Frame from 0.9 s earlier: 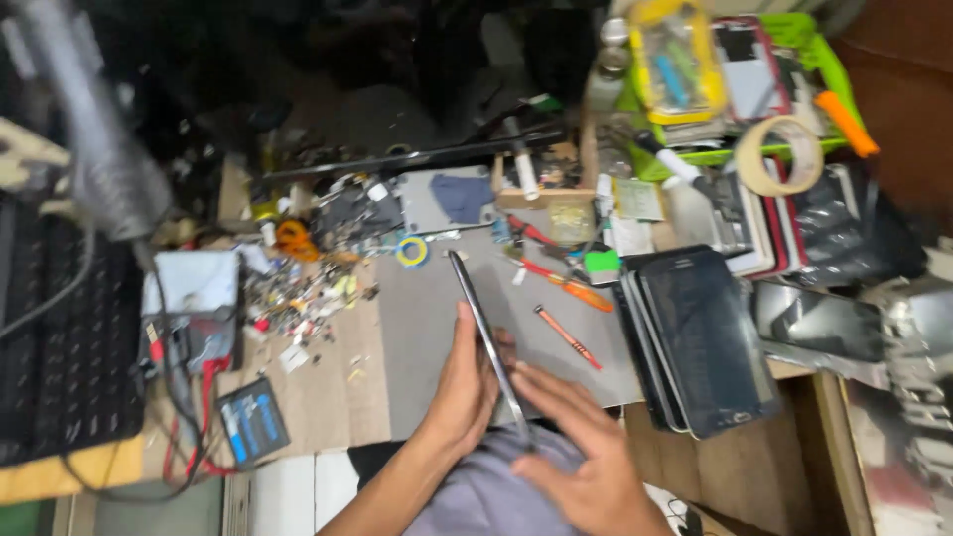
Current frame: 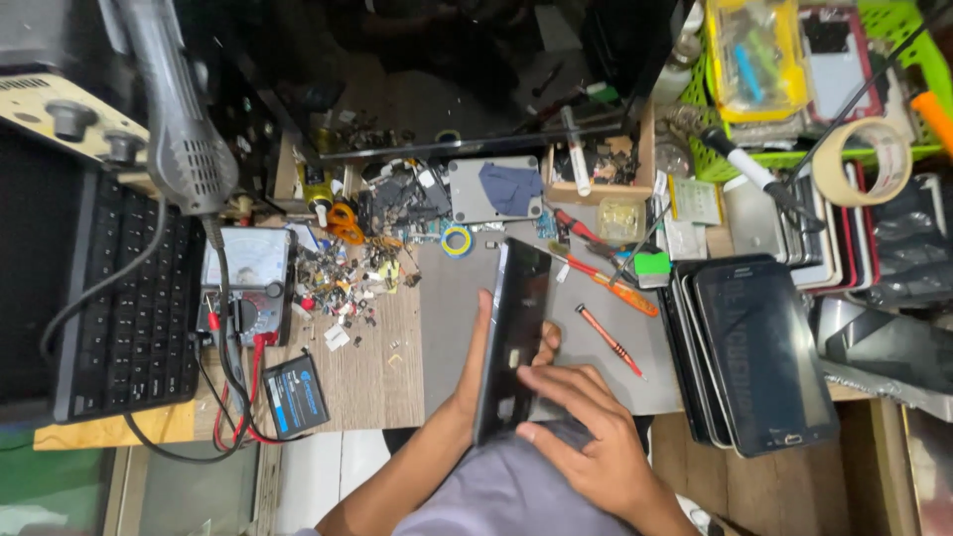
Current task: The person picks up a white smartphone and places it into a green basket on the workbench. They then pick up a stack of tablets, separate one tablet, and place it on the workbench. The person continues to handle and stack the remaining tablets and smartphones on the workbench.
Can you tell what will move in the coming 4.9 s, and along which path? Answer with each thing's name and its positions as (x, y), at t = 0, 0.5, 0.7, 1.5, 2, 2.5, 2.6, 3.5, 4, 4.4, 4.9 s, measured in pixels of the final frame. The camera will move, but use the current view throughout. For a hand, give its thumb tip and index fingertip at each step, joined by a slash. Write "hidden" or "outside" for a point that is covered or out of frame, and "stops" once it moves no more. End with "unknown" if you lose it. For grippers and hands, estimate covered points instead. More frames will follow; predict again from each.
black tablet with white sticker: (511, 339) (507, 352) (509, 352) (521, 344) (556, 341) (557, 340) (534, 331) (566, 345) (554, 331) hidden hidden
dark Samsung tablet: (759, 354) (759, 354) (759, 354) (759, 354) (759, 354) (759, 354) (759, 354) (825, 375) (574, 338) (591, 354) (591, 355)
left hand: (481, 292)/(554, 329) (492, 310)/(537, 302) (495, 316)/(519, 269) (546, 377)/(504, 267) (568, 391)/(531, 277) (532, 364)/(542, 332) (532, 367)/(533, 331) (556, 314)/(572, 316) (530, 311)/(582, 310) (591, 330)/(598, 327) (595, 327)/(588, 338)
right hand: (519, 426)/(523, 372) (514, 413)/(515, 354) (519, 410)/(517, 352) (552, 400)/(562, 337) (564, 372)/(578, 308) (620, 355)/(614, 316) (612, 365)/(613, 321) (783, 415)/(840, 330) (544, 401)/(608, 311) (686, 369)/(769, 302) (719, 370)/(780, 302)

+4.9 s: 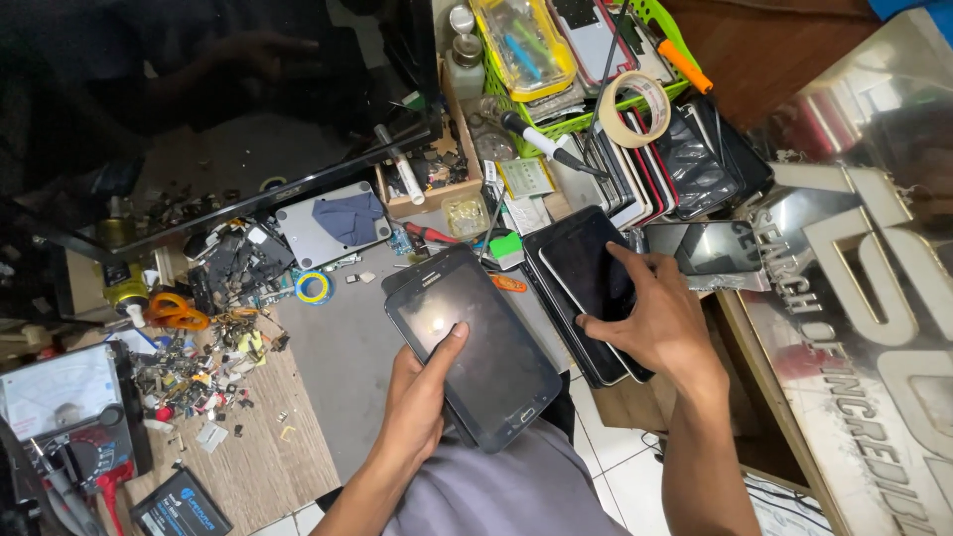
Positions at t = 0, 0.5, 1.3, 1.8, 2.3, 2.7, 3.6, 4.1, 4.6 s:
dark Samsung tablet: (475, 350) (514, 348) (579, 305) (601, 297) stops
black tablet with white rim: (603, 292) (653, 297) (735, 296) (624, 320) (353, 388) (322, 397) (348, 373) (327, 379) (334, 373)
left hand: (462, 325)/(462, 337) (505, 313)/(503, 289) (580, 268)/(536, 280) (522, 299)/(529, 284) (307, 328)/(297, 292) (312, 306)/(299, 288) (387, 294)/(348, 270) (361, 306)/(324, 289) (361, 306)/(322, 286)
right hand: (581, 322)/(610, 246) (601, 326)/(641, 255) (636, 323)/(675, 243) (540, 396)/(591, 272) (428, 388)/(416, 348) (402, 412)/(386, 369) (426, 416)/(404, 359) (437, 442)/(404, 369) (439, 442)/(409, 367)

